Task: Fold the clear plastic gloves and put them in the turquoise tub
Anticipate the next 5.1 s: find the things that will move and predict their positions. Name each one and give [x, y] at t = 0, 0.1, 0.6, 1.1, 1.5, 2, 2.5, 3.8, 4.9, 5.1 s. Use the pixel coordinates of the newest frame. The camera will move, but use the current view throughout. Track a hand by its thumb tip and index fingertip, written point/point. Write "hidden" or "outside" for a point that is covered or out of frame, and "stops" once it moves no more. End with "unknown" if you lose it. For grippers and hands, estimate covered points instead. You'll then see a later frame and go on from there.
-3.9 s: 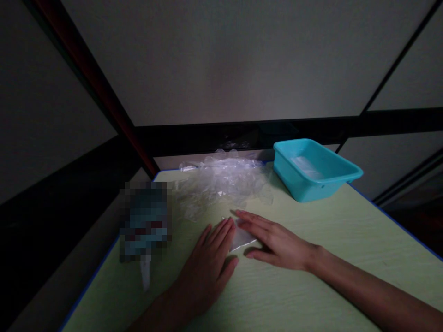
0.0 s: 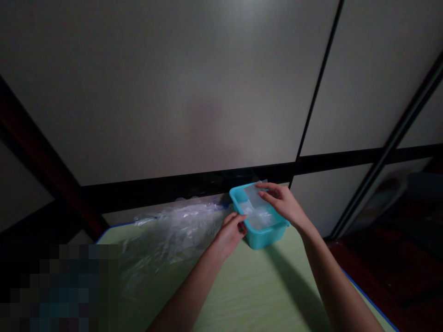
folded clear plastic glove: [258, 196] [258, 197] [243, 223] [240, 231] [240, 234] [241, 234] [261, 214] stops
turquoise plastic tub: [260, 217] [259, 218] [256, 231] [254, 237] [251, 238] [251, 238] [264, 223] [266, 217] [264, 222] [264, 222]
left hand: [245, 210]/[246, 208] [243, 209]/[246, 208] [232, 240]/[236, 229] [232, 251]/[235, 238] [228, 251]/[233, 238] [228, 252]/[232, 238] [245, 231]/[245, 223] [249, 215]/[250, 212] [184, 326]/[182, 326] [183, 325]/[181, 326]
right hand: [259, 193]/[254, 187] [260, 193]/[255, 186] [250, 213]/[241, 200] [247, 224]/[237, 207] [248, 221]/[239, 217] [245, 232]/[235, 229] [265, 206]/[261, 196] [273, 208]/[271, 200] [171, 263]/[165, 257] [165, 259]/[165, 262]

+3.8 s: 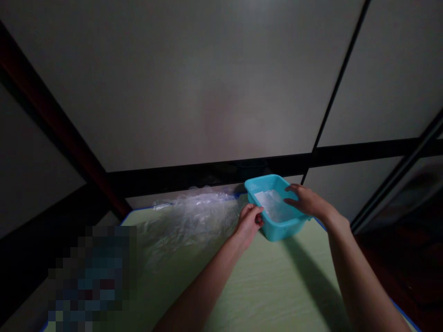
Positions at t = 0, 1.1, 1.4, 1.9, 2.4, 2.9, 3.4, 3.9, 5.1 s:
clear plastic glove: hidden [183, 231] [180, 232] [162, 233] [199, 286] [203, 294] [194, 301] [196, 306] [204, 295]
left hand: [260, 204]/[261, 202] [200, 299]/[198, 299] [198, 297]/[196, 298] [181, 273]/[172, 254] [173, 274]/[182, 271] [176, 302]/[187, 255] [173, 307]/[166, 275] outside [238, 331]/[237, 281]
right hand: [285, 199]/[283, 191] [186, 244]/[181, 238] [181, 240]/[181, 243] [183, 225]/[184, 233] unknown

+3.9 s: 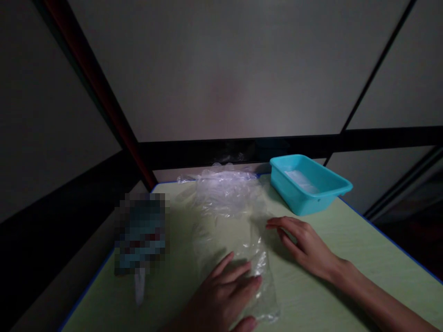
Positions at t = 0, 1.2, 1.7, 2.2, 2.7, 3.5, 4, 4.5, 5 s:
clear plastic glove: [234, 258] [238, 252] [240, 252] [244, 265] [261, 283] [261, 282] [259, 291] [260, 288] [263, 282]
left hand: [255, 325]/[267, 287] [276, 281]/[270, 242] [280, 282]/[274, 243] [238, 303]/[244, 261] outside/[255, 287] [234, 328]/[249, 291] [289, 265]/[274, 234] [249, 283]/[247, 249] [229, 301]/[234, 258]
right hand: [282, 234]/[267, 229] [279, 254]/[268, 228] [276, 261]/[267, 232] [276, 262]/[267, 231] [287, 244]/[277, 217] [279, 254]/[268, 227] [279, 254]/[267, 229] [279, 254]/[267, 228] [281, 250]/[268, 225]

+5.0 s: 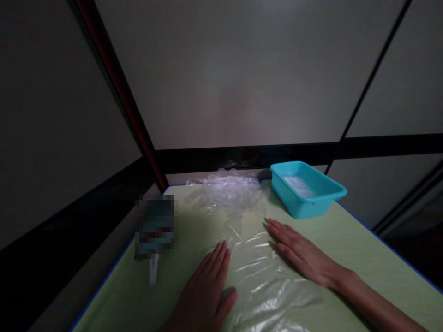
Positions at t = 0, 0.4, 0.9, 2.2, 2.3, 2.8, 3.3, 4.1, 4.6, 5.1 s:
clear plastic glove: [260, 277] [277, 283] [274, 278] [268, 277] [268, 277] [254, 273] [257, 273] [265, 277] stops
left hand: [228, 293]/[234, 253] [259, 311]/[265, 257] [244, 287]/[246, 245] [232, 271]/[235, 240] [233, 271]/[235, 240] [221, 272]/[224, 236] [261, 262]/[255, 233] [242, 264]/[238, 236] [247, 260]/[242, 233] [228, 266]/[224, 237]
right hand: [277, 249]/[267, 226] [278, 246]/[266, 222] [274, 248]/[262, 223] [280, 236]/[267, 216] [280, 236]/[268, 215] unknown

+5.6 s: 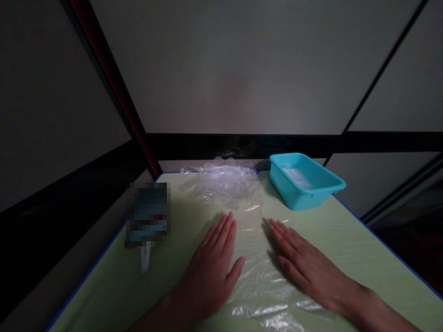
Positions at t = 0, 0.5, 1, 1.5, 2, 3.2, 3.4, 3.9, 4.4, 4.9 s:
left hand: [240, 259]/[239, 225] [283, 287]/[278, 244] [284, 283]/[275, 241] [248, 279]/[247, 240] [237, 281]/[239, 242] [226, 280]/[227, 242] [225, 279]/[227, 241] [226, 280]/[228, 242] [214, 281]/[217, 239] [286, 301]/[276, 255]
right hand: [280, 261]/[270, 227] [281, 270]/[273, 236] [285, 266]/[276, 234] [290, 264]/[279, 233] [282, 266]/[273, 234] [288, 254]/[279, 226] [279, 264]/[271, 229] [277, 331]/[267, 262] outside/[275, 264] outside/[277, 268]

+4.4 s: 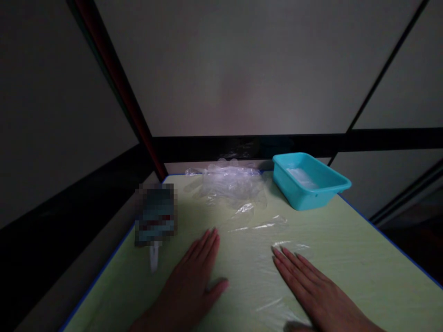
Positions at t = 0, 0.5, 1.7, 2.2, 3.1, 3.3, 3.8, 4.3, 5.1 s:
clear plastic glove: [259, 264] [257, 266] [256, 267] [256, 267] [257, 265] [255, 268] [257, 265] [250, 266] [251, 267]
left hand: [220, 280]/[222, 239] [291, 300]/[280, 254] [213, 299]/[224, 264] [216, 300]/[227, 271] [219, 312]/[230, 278] [214, 278]/[222, 253] [220, 223]/[221, 220] [213, 214]/[222, 221] [233, 263]/[238, 236]
right hand: [289, 331]/[279, 263] [289, 331]/[281, 266] outside outside unknown

